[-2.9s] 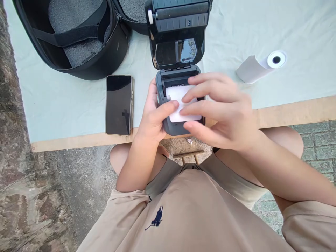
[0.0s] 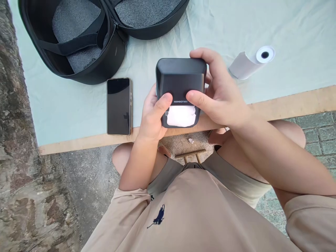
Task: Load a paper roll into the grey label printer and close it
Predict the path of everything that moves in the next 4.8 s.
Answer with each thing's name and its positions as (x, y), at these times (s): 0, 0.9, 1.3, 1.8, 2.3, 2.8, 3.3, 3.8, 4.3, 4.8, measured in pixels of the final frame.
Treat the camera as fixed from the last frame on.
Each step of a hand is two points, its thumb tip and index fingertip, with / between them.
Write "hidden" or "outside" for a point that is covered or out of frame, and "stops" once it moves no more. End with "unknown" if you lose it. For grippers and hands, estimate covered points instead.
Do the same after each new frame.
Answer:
grey label printer: (181, 90) (180, 89) (181, 78) (185, 77) (177, 76) (178, 76) (178, 77) (178, 76) (179, 75) (180, 79)
thin paper roll with wide black core: (181, 115) (178, 116) (182, 94) (186, 93) (248, 59) (214, 87) (210, 87) stops
thick white paper roll with small core: (253, 62) (253, 62) (253, 62) (253, 62) (253, 62) (253, 62) (253, 62) (259, 54) (266, 43) (189, 77)
left hand: (169, 90)/(177, 84) (143, 74)/(181, 77) (165, 90)/(177, 88) (171, 92)/(180, 87) (151, 81)/(176, 80) (147, 80)/(177, 81) (146, 81)/(175, 79) (147, 80)/(176, 78) (155, 81)/(178, 83) (161, 84)/(177, 85)
right hand: (187, 98)/(189, 58) (189, 109)/(186, 60) (228, 28)/(224, 42) (192, 93)/(188, 86) (224, 70)/(225, 61) (205, 99)/(207, 82) (239, 85)/(264, 35) unknown

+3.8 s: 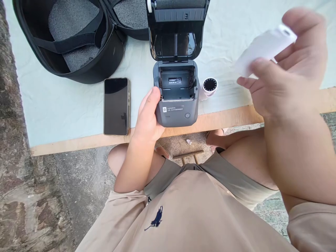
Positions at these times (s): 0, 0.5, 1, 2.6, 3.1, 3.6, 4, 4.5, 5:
grey label printer: (176, 77) (176, 76) (178, 80) (178, 77) (176, 90) (176, 95) (178, 95) (175, 93) (174, 89)
thick white paper roll with small core: (257, 54) (260, 46) (186, 77) (180, 98) (178, 114) (178, 119) (177, 125) (177, 119) (175, 112)
left hand: (145, 80)/(173, 79) (153, 82)/(176, 84) (159, 84)/(175, 85) (175, 108)/(170, 87) (174, 110)/(170, 89) unknown

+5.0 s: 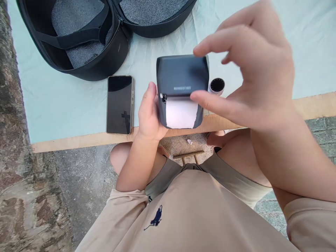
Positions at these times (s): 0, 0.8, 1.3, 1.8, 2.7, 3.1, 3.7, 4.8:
grey label printer: (182, 88) (185, 76) (181, 78) (182, 78) (183, 78) (182, 78) (180, 81) (182, 77)
thin paper roll with wide black core: (216, 87) (216, 87) (216, 87) (216, 87) (216, 87) (214, 84) hidden (182, 94)
thick white paper roll with small core: (181, 112) (186, 95) (217, 75) (256, 51) (258, 55) stops
left hand: (147, 80)/(174, 85) (159, 83)/(180, 84) (154, 80)/(178, 81) (154, 81)/(180, 77) (157, 82)/(179, 77) (153, 82)/(179, 76) (156, 81)/(177, 79) (177, 93)/(174, 82)
right hand: (195, 91)/(194, 59) (194, 92)/(187, 78) unknown

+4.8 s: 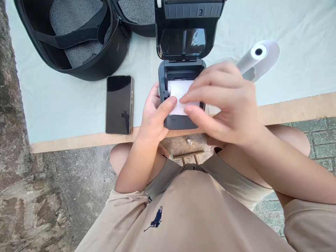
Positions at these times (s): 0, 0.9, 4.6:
grey label printer: (182, 77) (186, 77) (182, 91)
thin paper roll with wide black core: (181, 94) (186, 98) (184, 117)
left hand: (177, 93)/(174, 82) (183, 113)/(174, 81) (147, 82)/(174, 79)
right hand: (185, 107)/(184, 105) (207, 50)/(199, 15) (224, 98)/(221, 73)

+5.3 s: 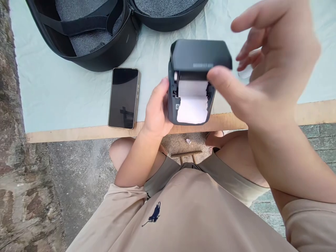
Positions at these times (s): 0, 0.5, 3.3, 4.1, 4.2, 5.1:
grey label printer: (194, 80) (194, 71) (193, 73) (191, 76) (192, 76) (197, 77)
thin paper roll with wide black core: (193, 97) (193, 89) (228, 85) stops
thick white paper roll with small core: (245, 70) (245, 70) hidden (198, 77) (200, 77) (206, 83)
left hand: (169, 75)/(186, 82) (178, 81)/(185, 79) (181, 81)/(187, 76) (184, 83)/(188, 77) (184, 82)/(187, 77) (187, 86)/(191, 79)
right hand: (212, 69)/(225, 36) (200, 86)/(200, 76) unknown

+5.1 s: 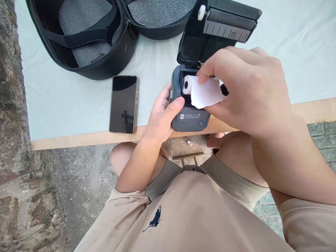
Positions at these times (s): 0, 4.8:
grey label printer: (192, 83) (182, 89)
thick white paper roll with small core: (201, 88) (215, 70)
left hand: (183, 92)/(187, 85) (165, 90)/(168, 106)
right hand: (203, 89)/(201, 84) (209, 79)/(203, 82)

